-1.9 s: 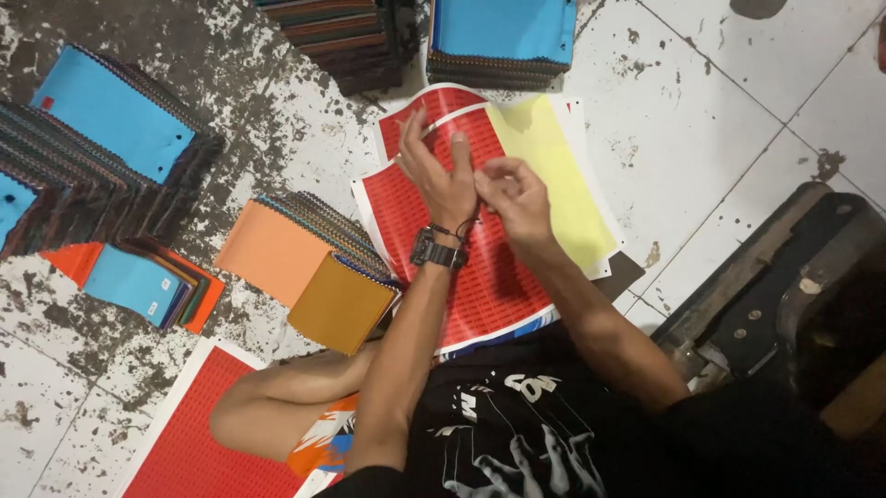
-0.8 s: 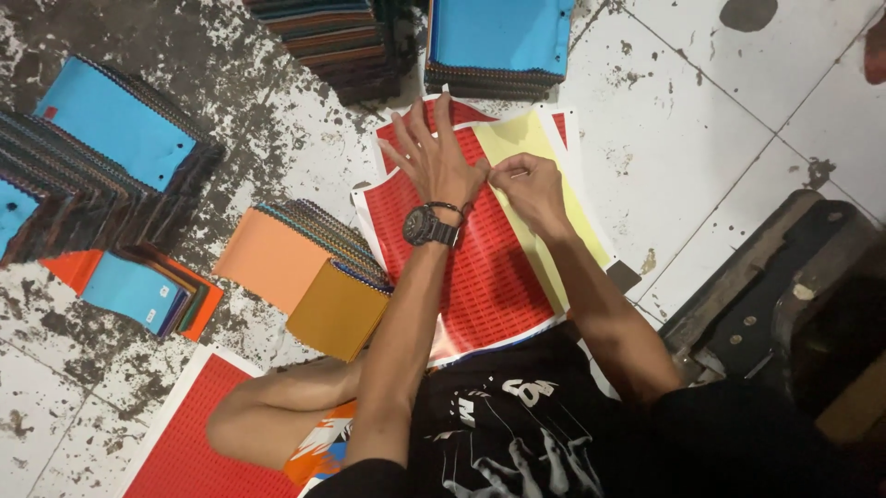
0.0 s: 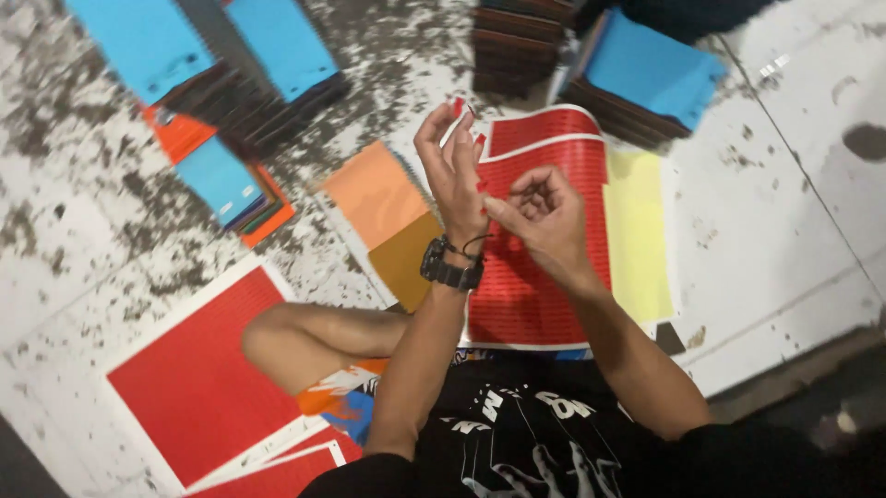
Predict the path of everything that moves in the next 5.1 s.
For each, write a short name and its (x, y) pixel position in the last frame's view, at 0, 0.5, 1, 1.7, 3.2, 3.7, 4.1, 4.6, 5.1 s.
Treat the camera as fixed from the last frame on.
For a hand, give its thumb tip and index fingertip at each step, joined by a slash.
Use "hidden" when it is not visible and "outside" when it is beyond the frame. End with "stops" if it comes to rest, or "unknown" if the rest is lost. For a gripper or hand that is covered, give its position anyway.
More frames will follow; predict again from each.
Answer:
small red sticker: hidden (352, 204) (355, 185) (341, 183) hidden hidden hidden hidden hidden
left hand: (463, 133)/(440, 108) (301, 195)/(345, 203) (313, 211)/(302, 192) (334, 224)/(341, 193) (311, 219)/(271, 176) (332, 214)/(309, 172) (331, 217)/(308, 174) (324, 225)/(339, 197) (329, 212)/(343, 194)
right hand: (492, 205)/(516, 184) (371, 203)/(366, 196) (367, 182)/(367, 181) (358, 184)/(363, 185) (365, 204)/(360, 193) (355, 193)/(351, 189) (356, 196)/(355, 193) (363, 182)/(368, 184) (363, 171)/(359, 160)

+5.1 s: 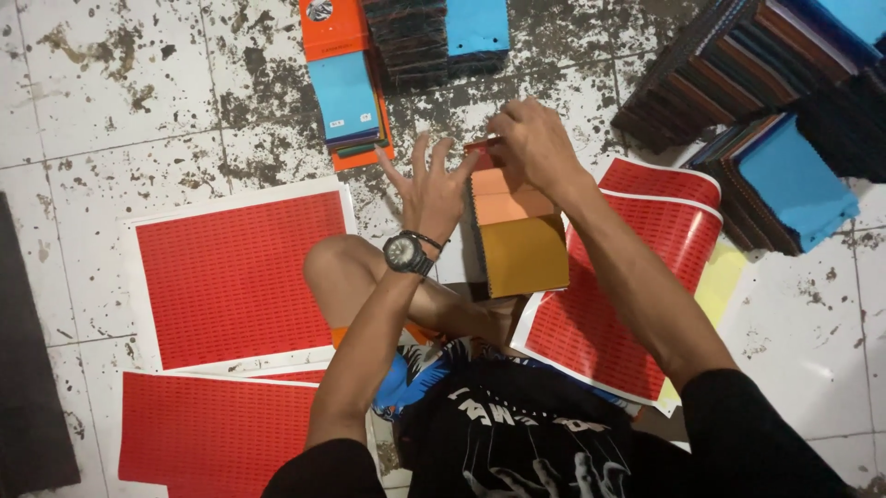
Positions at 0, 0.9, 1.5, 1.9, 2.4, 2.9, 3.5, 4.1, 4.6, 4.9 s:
small red sticker: hidden (476, 168) (476, 149) hidden hidden hidden hidden hidden hidden hidden
small red sticker: hidden hidden hidden hidden hidden (470, 168) (473, 155) (475, 151) (476, 148) hidden
left hand: (452, 169)/(473, 159) (456, 161)/(444, 116) (444, 181)/(469, 158) (454, 174)/(474, 157) (447, 174)/(466, 146) (446, 159)/(443, 122) (440, 167)/(452, 145) (457, 180)/(471, 161) (450, 179)/(463, 149) (443, 140)/(438, 122)
right hand: (493, 147)/(495, 135) (487, 171)/(482, 167) (485, 154)/(482, 157) (485, 157)/(485, 160) (493, 145)/(495, 143) (489, 178)/(487, 170) (484, 156)/(482, 160) (477, 160)/(479, 163) (496, 150)/(504, 145) (501, 197)/(500, 182)

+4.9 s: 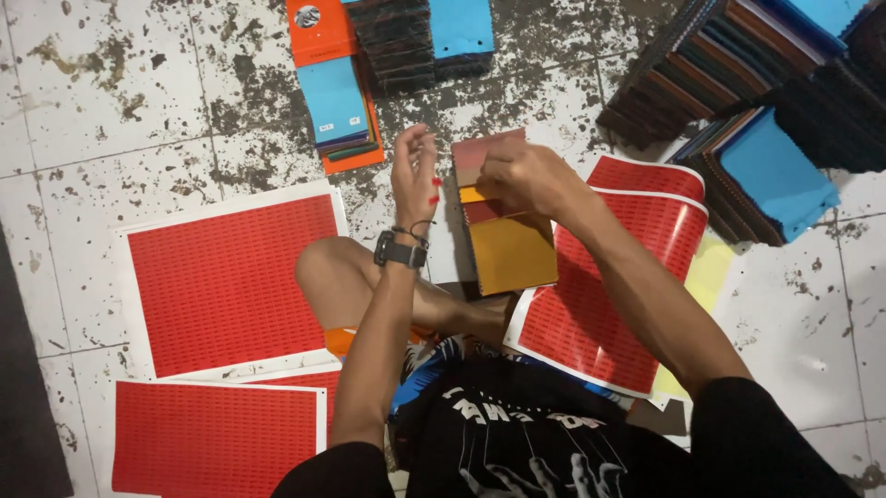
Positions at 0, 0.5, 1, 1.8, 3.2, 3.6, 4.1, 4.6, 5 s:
small red sticker: (436, 181) (472, 170) (468, 160) (464, 149) hidden hidden hidden hidden hidden
small red sticker: (433, 201) hidden hidden hidden (470, 181) (466, 174) (465, 153) (460, 149) hidden
left hand: (430, 140)/(424, 123) (460, 122)/(463, 107) (425, 145)/(427, 137) (446, 174)/(459, 160) (451, 122)/(453, 109) (426, 123)/(430, 110) (428, 171)/(439, 165) (444, 173)/(461, 161) (451, 169)/(461, 159)
right hand: (490, 195)/(488, 181) (482, 173)/(476, 171) (480, 156)/(480, 159) (473, 165)/(478, 167) (479, 180)/(472, 178) (474, 175)/(471, 174) (477, 154)/(475, 157) (474, 162)/(472, 166) (478, 158)/(480, 154)

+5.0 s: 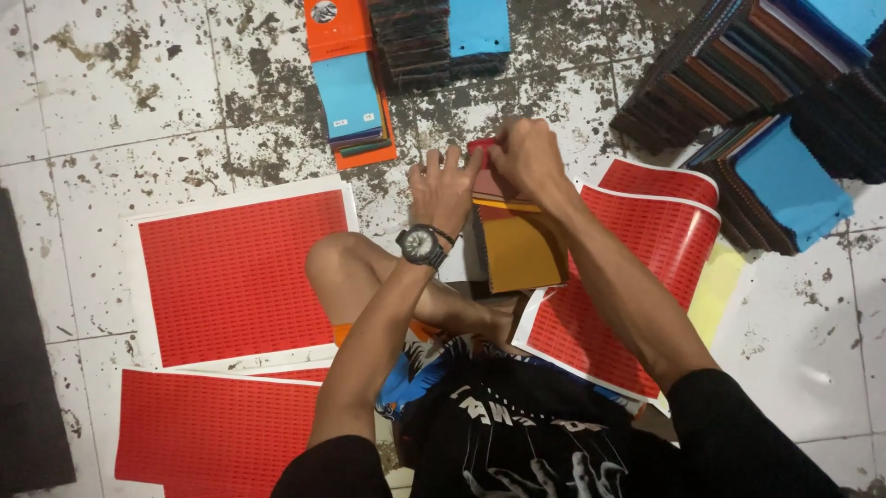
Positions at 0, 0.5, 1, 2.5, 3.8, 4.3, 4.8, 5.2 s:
left hand: (465, 166)/(476, 156) (454, 177)/(461, 154) (464, 182)/(459, 156) (481, 181)/(481, 158) (528, 234)/(511, 193) (680, 269)/(701, 260) (655, 282)/(680, 251) (657, 284)/(688, 248)
right hand: (492, 156)/(494, 153) (496, 147)/(508, 152) (512, 217)/(499, 169) (534, 255)/(541, 254) (596, 232)/(614, 207) (640, 294)/(655, 275) (673, 261)/(677, 256) (679, 258)/(682, 255)

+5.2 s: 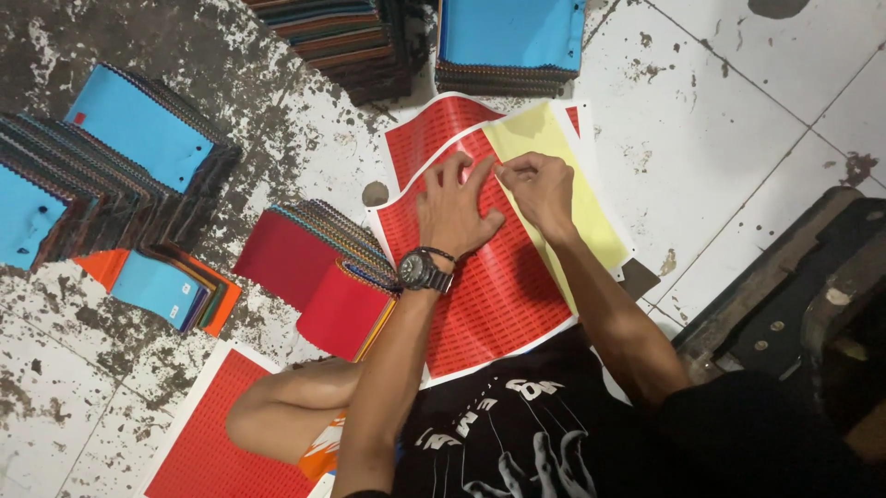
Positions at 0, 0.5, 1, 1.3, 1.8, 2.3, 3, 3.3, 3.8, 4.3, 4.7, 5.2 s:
left hand: (494, 217)/(492, 163) (490, 174)/(485, 171) (491, 189)/(488, 138) (491, 194)/(483, 137) (483, 160)/(448, 128) (482, 150)/(438, 100) (481, 153)/(421, 103) (477, 152)/(431, 109) (471, 166)/(435, 126) (467, 163)/(436, 119) (459, 150)/(407, 115) (467, 141)/(413, 95)
right hand: (499, 172)/(502, 165) (512, 176)/(511, 147) (490, 167)/(498, 156) (495, 165)/(499, 159) (513, 160)/(516, 133) (488, 170)/(499, 157) (498, 168)/(485, 148) (487, 159)/(496, 147) (480, 162)/(494, 150) (484, 162)/(488, 154) (489, 150)/(498, 129) (480, 151)/(483, 148)

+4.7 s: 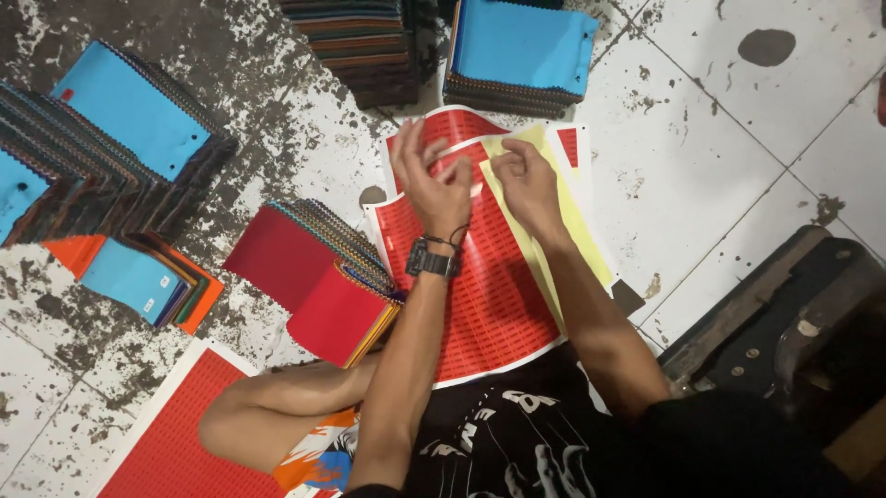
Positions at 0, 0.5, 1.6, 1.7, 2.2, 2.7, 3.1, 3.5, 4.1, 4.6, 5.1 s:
left hand: (465, 160)/(418, 121) (471, 152)/(423, 102) (467, 147)/(424, 108) (471, 152)/(428, 108) (481, 153)/(433, 106) (487, 155)/(438, 108) (470, 106)/(428, 85) (434, 114)/(419, 101) (473, 156)/(428, 109) (478, 164)/(429, 114) (377, 131)/(352, 118)
right hand: (494, 163)/(503, 143) (484, 163)/(486, 160) (492, 140)/(496, 137) (487, 150)/(493, 145) (486, 158)/(495, 148) (497, 157)/(492, 159) (516, 146)/(509, 148) (463, 171)/(469, 177) (481, 140)/(486, 145) (489, 145)/(491, 138) (455, 194)/(454, 189)

